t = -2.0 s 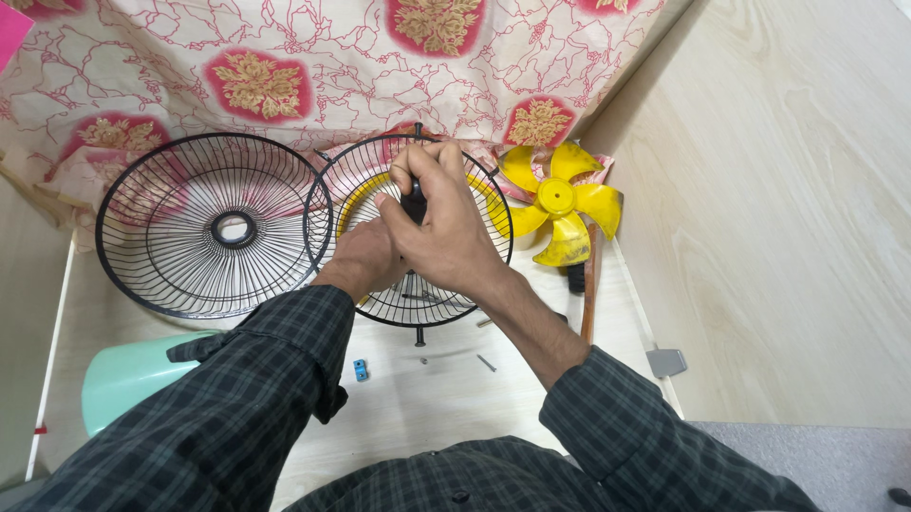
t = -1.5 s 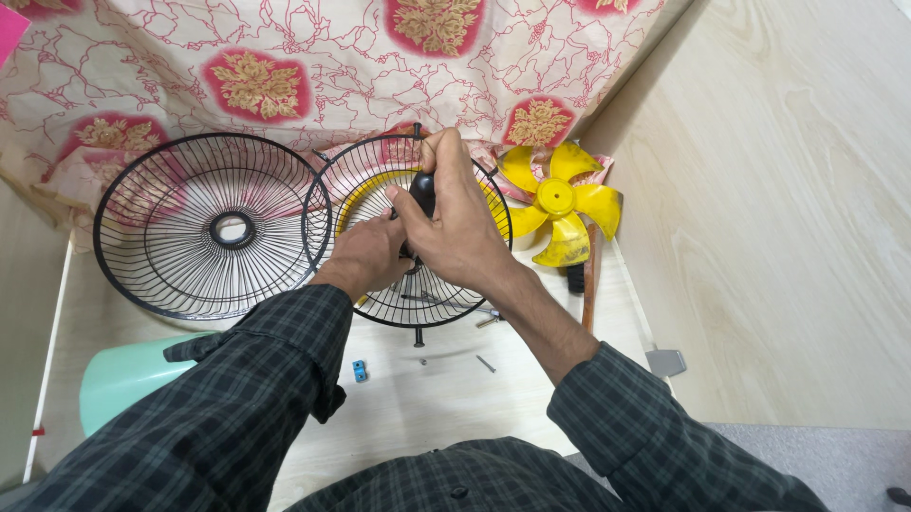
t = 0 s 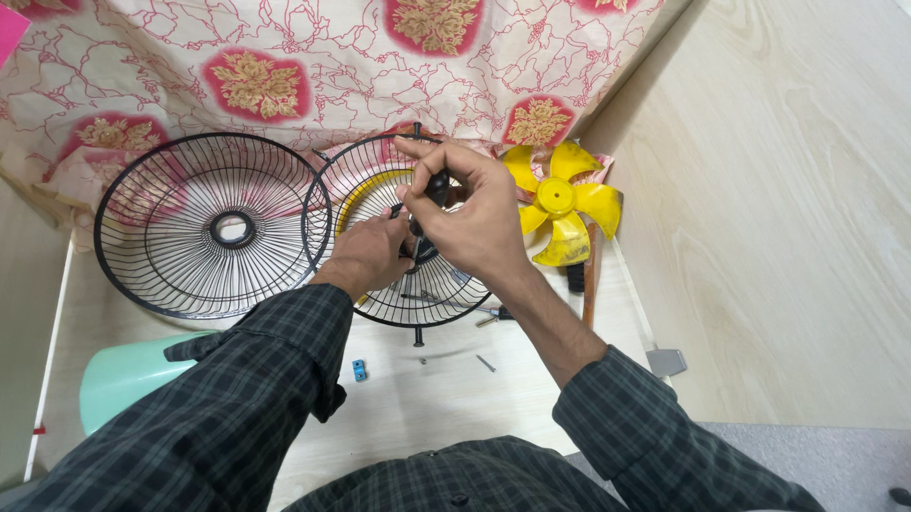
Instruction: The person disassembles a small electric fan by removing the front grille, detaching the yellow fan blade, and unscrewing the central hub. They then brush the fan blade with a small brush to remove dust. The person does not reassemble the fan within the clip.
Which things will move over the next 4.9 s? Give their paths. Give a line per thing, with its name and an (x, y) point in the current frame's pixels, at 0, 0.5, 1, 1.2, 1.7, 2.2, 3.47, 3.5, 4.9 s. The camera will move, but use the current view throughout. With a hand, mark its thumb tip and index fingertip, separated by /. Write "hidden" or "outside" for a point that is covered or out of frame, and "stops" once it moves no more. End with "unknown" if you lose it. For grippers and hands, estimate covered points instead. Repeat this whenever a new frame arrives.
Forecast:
black-handled screwdriver: (434, 195) (452, 186) (464, 235) (448, 248) (444, 256) (434, 251) (434, 245) stops
right hand: (406, 194)/(423, 194) (429, 173)/(436, 143) (439, 254)/(443, 246) (434, 260)/(434, 250) (428, 267)/(429, 262) (426, 258)/(419, 243) (432, 265)/(420, 245) (433, 265)/(420, 246) (420, 256)/(420, 257)

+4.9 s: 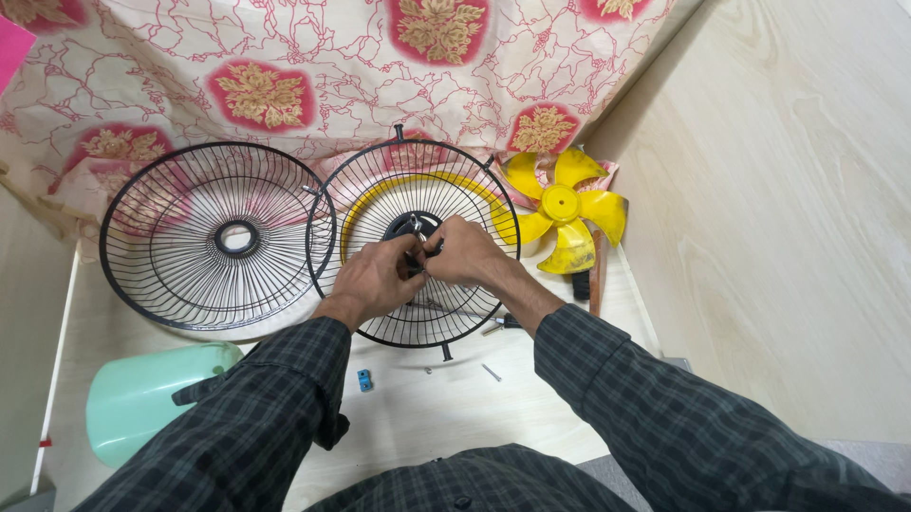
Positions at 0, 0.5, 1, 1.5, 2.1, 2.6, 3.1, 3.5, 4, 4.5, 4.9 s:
black-handled screwdriver: (436, 249) (435, 249) (437, 249) (438, 250) (438, 251) (494, 246) (462, 210) (461, 206) (461, 205) (456, 205) (458, 211)
right hand: (426, 265)/(425, 265) (426, 267)/(423, 261) (427, 270)/(423, 257) (430, 268)/(422, 261) (428, 270)/(422, 258) (459, 202)/(450, 185) (453, 184)/(471, 161) (448, 185)/(465, 163) (445, 186)/(464, 165) (429, 195)/(453, 174) (428, 216)/(464, 169)

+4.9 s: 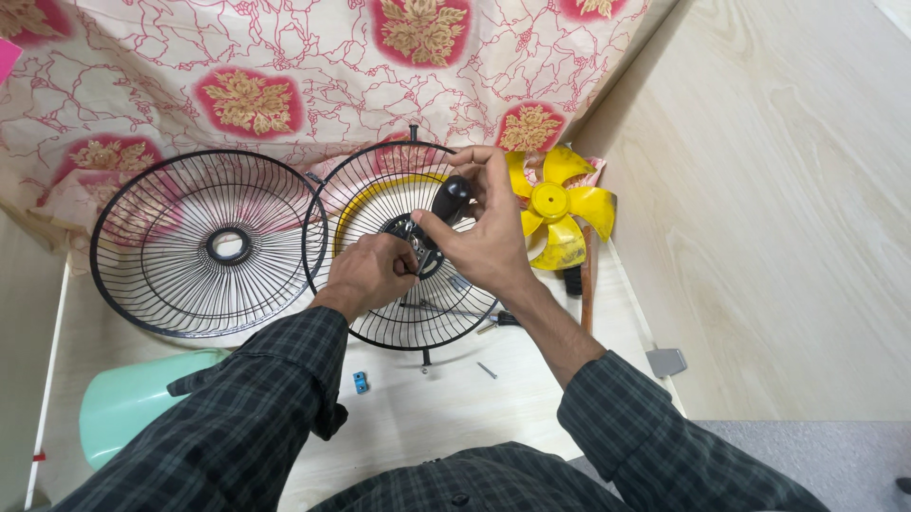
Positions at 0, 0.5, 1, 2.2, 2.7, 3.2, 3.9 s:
black-handled screwdriver: (444, 209) (445, 215) (433, 217) (467, 208) (441, 251) (433, 247) (430, 239)
right hand: (415, 215)/(449, 167) (428, 231)/(429, 197) (409, 224)/(443, 188) (440, 215)/(447, 212) (425, 271)/(430, 265) (428, 272)/(425, 268) (416, 250)/(438, 257)

